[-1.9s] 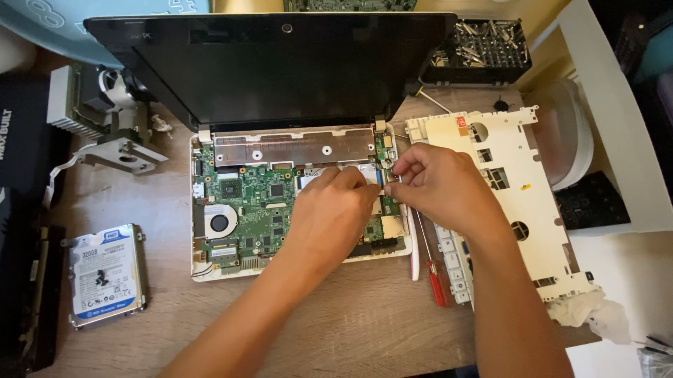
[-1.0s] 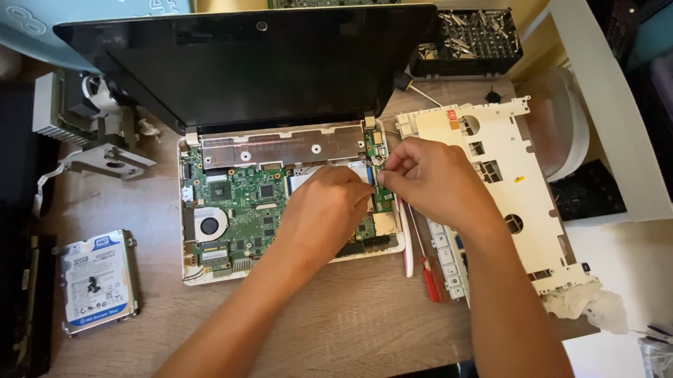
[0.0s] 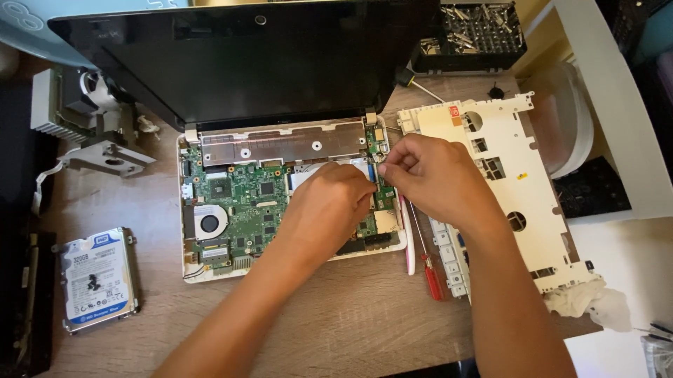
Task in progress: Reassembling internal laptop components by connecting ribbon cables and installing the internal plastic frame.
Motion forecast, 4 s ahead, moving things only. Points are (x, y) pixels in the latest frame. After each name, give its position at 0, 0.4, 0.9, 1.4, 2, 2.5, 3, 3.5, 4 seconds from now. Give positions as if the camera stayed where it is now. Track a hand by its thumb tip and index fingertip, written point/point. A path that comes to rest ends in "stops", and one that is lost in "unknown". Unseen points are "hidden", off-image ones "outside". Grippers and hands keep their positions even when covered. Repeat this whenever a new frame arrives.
right hand: (387, 172)/(390, 168) (391, 176)/(389, 169) (398, 181)/(392, 173) (398, 182)/(391, 174) (397, 182)/(393, 173) (397, 181)/(392, 172) (397, 180)/(392, 172) (394, 189)/(390, 176) (382, 189)/(385, 175)

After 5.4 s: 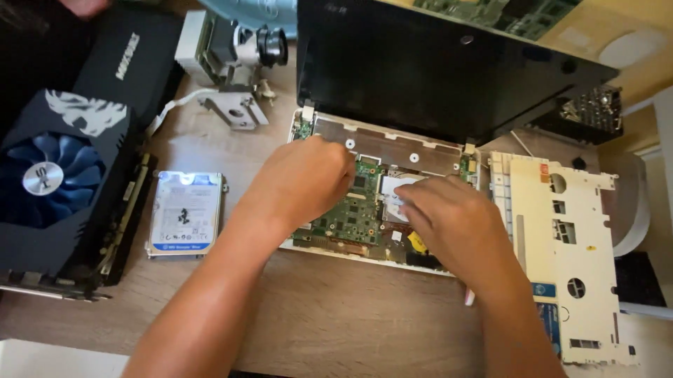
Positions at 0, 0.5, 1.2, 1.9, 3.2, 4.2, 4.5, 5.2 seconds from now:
left hand: (335, 167)/(324, 188) (348, 173)/(339, 189) (371, 191)/(351, 194) (359, 185)/(343, 199) stops
right hand: (406, 208)/(399, 196) (400, 204)/(392, 194) (410, 211)/(398, 198) (405, 215)/(391, 199) stops

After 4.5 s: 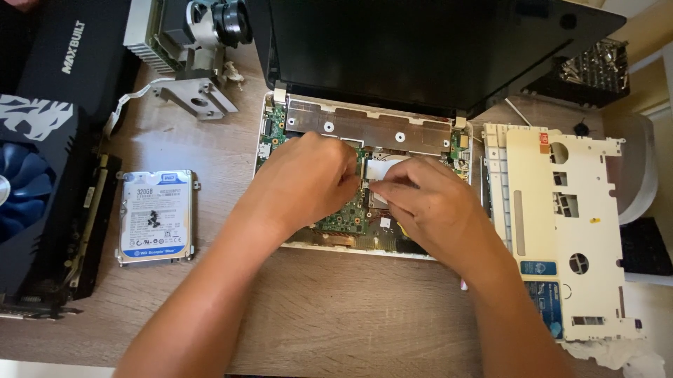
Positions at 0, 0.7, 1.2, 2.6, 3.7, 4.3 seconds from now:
left hand: (343, 176)/(331, 192) (342, 174)/(325, 191) (343, 174)/(328, 192) (346, 177)/(332, 188) (362, 185)/(339, 174) (335, 186)/(364, 191)

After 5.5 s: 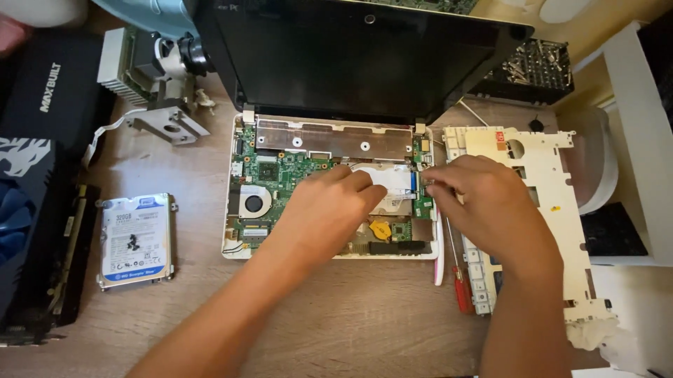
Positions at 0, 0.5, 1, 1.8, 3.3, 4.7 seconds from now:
white flat ribbon cable: (395, 193) (396, 193) (394, 195) (412, 196) (400, 195) (378, 196)
left hand: (342, 204)/(365, 202) (355, 197)/(363, 202) (359, 200)/(367, 201) (378, 200)/(390, 201) (393, 184)/(389, 189) (368, 236)/(406, 204)
right hand: (434, 189)/(421, 179) (429, 193)/(420, 187) (425, 206)/(408, 197) (434, 197)/(422, 197) (441, 183)/(436, 188) (410, 201)/(429, 206)

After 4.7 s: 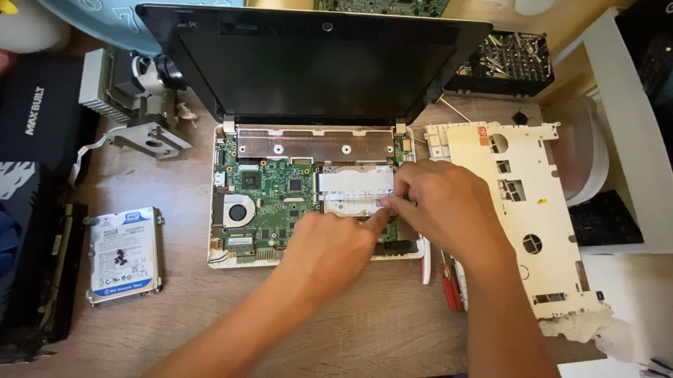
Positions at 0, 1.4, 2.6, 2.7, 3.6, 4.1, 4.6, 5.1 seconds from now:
white flat ribbon cable: (356, 195) (372, 207) stops
left hand: (350, 235)/(385, 201) (291, 175)/(291, 189) (271, 206)/(279, 194) (263, 206)/(278, 185) (265, 196)/(274, 178) (262, 192)/(269, 181) (356, 195)/(367, 193) (398, 154)/(411, 161)
right hand: (390, 199)/(409, 202) (376, 230)/(365, 232) (397, 194)/(390, 188) (402, 195)/(394, 176) (420, 172)/(410, 155) (425, 175)/(416, 164) (427, 169)/(421, 158) (434, 168)/(427, 159)

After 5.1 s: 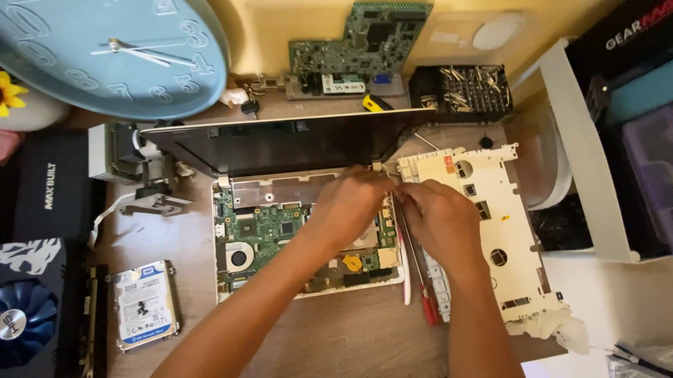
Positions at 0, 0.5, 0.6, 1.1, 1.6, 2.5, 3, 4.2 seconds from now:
left hand: (376, 190)/(388, 196) (378, 192)/(387, 185) (380, 192)/(389, 185) (374, 195)/(384, 183) (377, 192)/(381, 188) (376, 197)/(380, 189) (376, 193)/(380, 183) (377, 192)/(379, 190)

